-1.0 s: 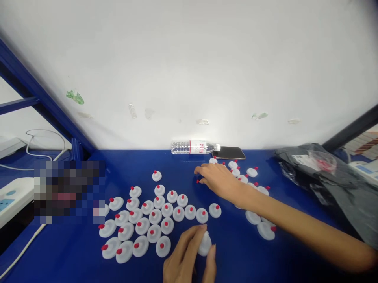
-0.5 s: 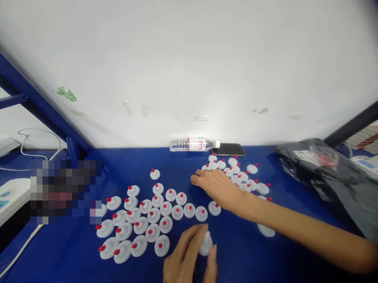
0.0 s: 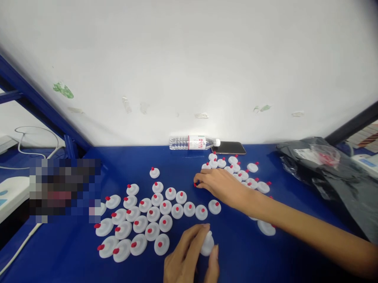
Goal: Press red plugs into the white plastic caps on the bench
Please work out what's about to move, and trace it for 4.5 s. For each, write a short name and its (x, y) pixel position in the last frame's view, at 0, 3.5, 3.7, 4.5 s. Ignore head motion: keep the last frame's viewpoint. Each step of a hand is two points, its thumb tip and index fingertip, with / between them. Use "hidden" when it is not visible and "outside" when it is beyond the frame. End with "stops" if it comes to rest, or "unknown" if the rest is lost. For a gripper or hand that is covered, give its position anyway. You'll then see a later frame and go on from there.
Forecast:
white plastic cap: (207, 244) (208, 216) stops
small red plug: (196, 185) (210, 215) stops
bunch of white caps with red plugs: (142, 214) (142, 214) (142, 214) (170, 200)
bunch of white caps with red plugs: (243, 178) (243, 178) (243, 178) (217, 182)
right hand: (199, 188)/(198, 183) (276, 167)/(265, 154) (257, 156)/(244, 149) (223, 180)/(212, 162)

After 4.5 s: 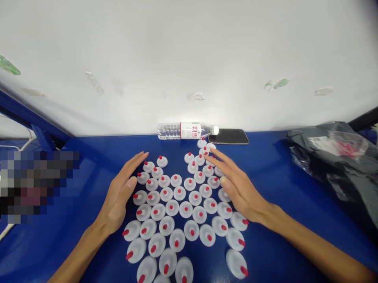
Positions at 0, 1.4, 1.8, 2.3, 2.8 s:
bunch of white caps with red plugs: (155, 200) (158, 200) (169, 190) (168, 189) (171, 190)
left hand: (135, 174)/(147, 155) (164, 191)/(163, 160) (173, 164)/(171, 170) (154, 155)/(164, 165) (177, 174)/(179, 177)
right hand: (216, 181)/(205, 157) (210, 187)/(202, 160) (213, 166)/(212, 164) (225, 157)/(215, 158) (207, 197)/(202, 192)

